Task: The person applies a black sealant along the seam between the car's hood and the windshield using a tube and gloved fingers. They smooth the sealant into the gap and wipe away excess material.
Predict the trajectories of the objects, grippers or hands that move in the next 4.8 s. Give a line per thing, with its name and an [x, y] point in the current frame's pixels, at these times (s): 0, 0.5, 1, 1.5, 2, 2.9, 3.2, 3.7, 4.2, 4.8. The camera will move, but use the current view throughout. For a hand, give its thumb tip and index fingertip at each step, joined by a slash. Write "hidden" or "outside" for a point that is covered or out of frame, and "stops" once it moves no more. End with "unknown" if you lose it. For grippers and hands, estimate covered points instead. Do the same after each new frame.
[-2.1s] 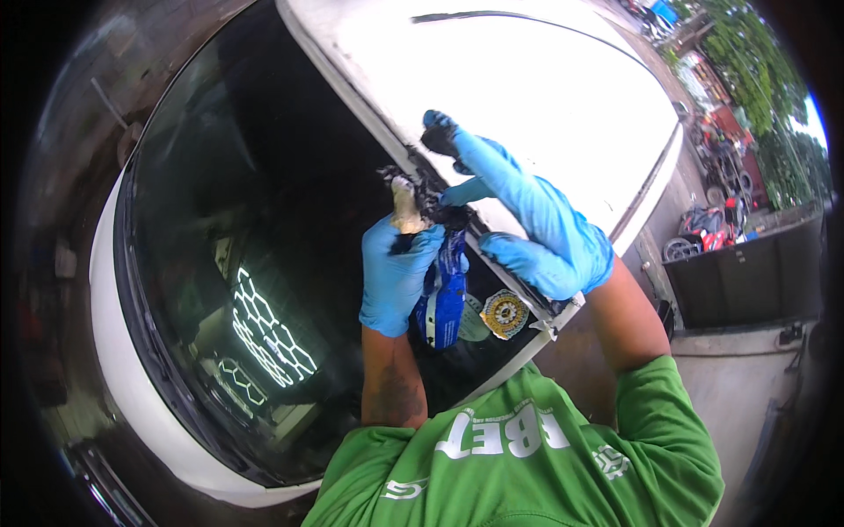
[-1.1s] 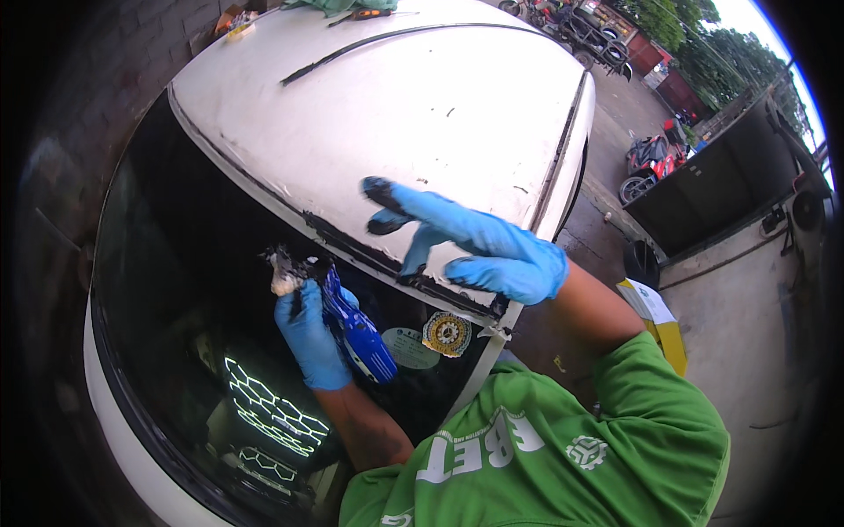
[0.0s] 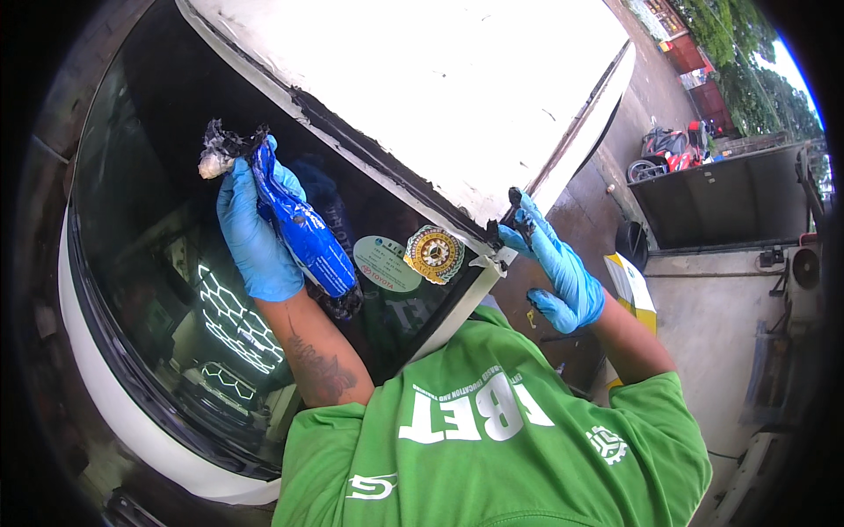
right hand: [531, 297]/[514, 223] [515, 300]/[485, 244] [531, 298]/[501, 232] [555, 277]/[547, 204] [540, 282]/[522, 220] [516, 303]/[502, 246] [564, 283]/[561, 195] [538, 289]/[545, 216] [513, 304]/[476, 281] [570, 278]/[570, 199]

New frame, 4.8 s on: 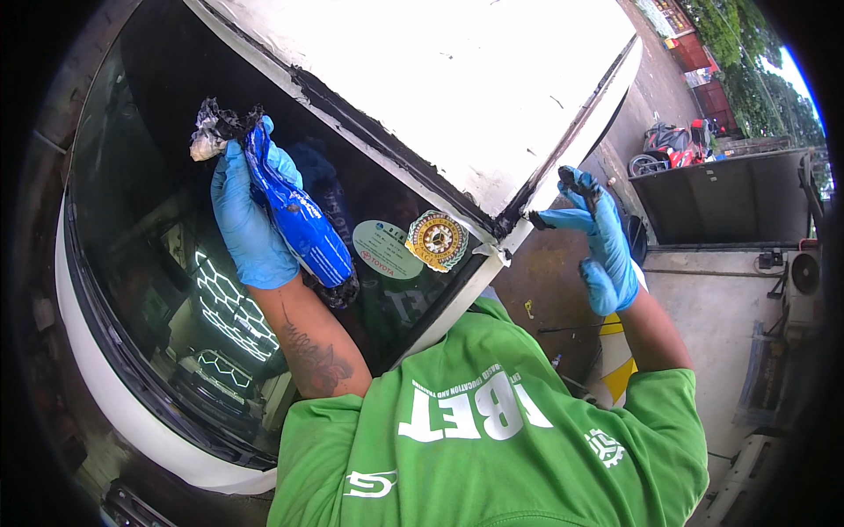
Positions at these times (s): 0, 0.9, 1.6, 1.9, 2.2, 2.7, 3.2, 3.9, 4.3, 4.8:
blue sealant tube: [290, 204] [271, 218] stops
left hand: [228, 150]/[260, 120] [210, 156]/[244, 130] [205, 159]/[238, 134] [212, 159]/[245, 136] [204, 161]/[240, 131] stops
right hand: [577, 269]/[580, 187] [506, 223]/[595, 165] [522, 208]/[592, 126] [502, 230]/[555, 128] [518, 207]/[544, 106] [554, 235]/[624, 163] [537, 286]/[580, 207] [501, 235]/[556, 137] [522, 206]/[563, 112] [515, 206]/[538, 102]

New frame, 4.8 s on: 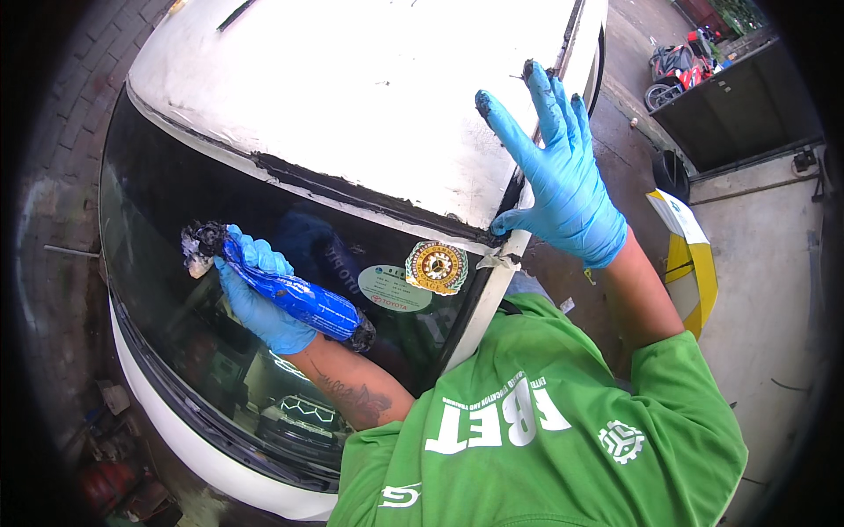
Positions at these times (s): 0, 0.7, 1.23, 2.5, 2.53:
right hand: [511, 205]/[482, 97] [521, 197]/[519, 82] [547, 273]/[581, 161] [537, 268]/[572, 125] [537, 270]/[575, 127]

